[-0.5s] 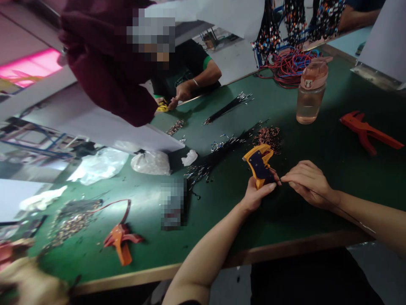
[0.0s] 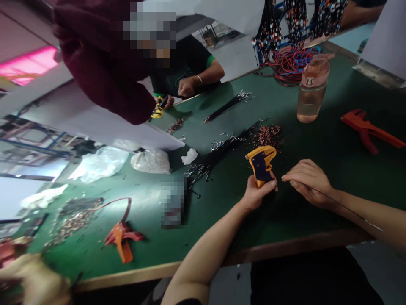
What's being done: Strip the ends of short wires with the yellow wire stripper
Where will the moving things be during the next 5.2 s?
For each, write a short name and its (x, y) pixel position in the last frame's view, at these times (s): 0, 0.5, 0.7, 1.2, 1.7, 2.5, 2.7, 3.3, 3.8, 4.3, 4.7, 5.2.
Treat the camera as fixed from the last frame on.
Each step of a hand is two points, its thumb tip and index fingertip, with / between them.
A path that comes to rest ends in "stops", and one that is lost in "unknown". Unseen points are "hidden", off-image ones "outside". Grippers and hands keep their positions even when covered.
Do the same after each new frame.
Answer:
yellow and navy wire stripper: (261, 166) (264, 168) (264, 168) (252, 162) (261, 165) (263, 168) (263, 167) (265, 168) (263, 166) (269, 171) stops
short black wire: (329, 197) (329, 197) (330, 195) (329, 195) (330, 193) (330, 190) (330, 191) (331, 191) (312, 153) (302, 154) (300, 157) (302, 158)
left hand: (279, 182)/(275, 180) (282, 180)/(272, 187) (282, 180)/(273, 189) (275, 182)/(272, 171) (282, 189)/(280, 178) (281, 188)/(279, 181) (281, 186)/(277, 183) (282, 181)/(272, 189) (278, 192)/(281, 176) (281, 200)/(286, 182) (283, 199)/(286, 187) (286, 195)/(283, 191)
right hand: (291, 181)/(281, 181) (292, 182)/(280, 182) (291, 182)/(280, 182) (293, 179)/(282, 181) (292, 180)/(282, 180) (290, 180)/(280, 181) (290, 180)/(280, 181) (291, 180)/(280, 181) (312, 149)/(299, 156) (308, 147)/(298, 154) (303, 150)/(295, 157) (306, 150)/(296, 157)

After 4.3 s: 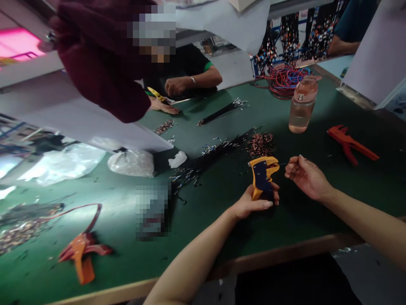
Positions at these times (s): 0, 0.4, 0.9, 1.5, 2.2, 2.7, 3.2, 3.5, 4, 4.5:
yellow and navy wire stripper: (261, 177) (262, 179) (263, 178) (261, 175) (248, 169) (244, 166) (253, 170) (253, 170) (253, 172) (250, 169)
short black wire: (292, 162) (291, 165) (293, 165) (292, 166) (298, 173) (305, 171) (315, 189) (312, 192) (313, 195) (313, 196)
left hand: (272, 206)/(277, 189) (274, 205)/(276, 193) (276, 201)/(273, 198) (277, 192)/(268, 196) (266, 191)/(269, 176) (262, 186)/(266, 169) (272, 193)/(271, 178) (272, 193)/(270, 179) (273, 188)/(267, 187) (269, 183)/(262, 189)
right hand: (298, 156)/(289, 162) (294, 158)/(286, 164) (296, 158)/(287, 165) (295, 158)/(287, 165) (283, 170)/(277, 175) (285, 171)/(280, 170) (286, 179)/(279, 180) (284, 182)/(276, 183) (283, 185)/(275, 185) (284, 183)/(279, 185)

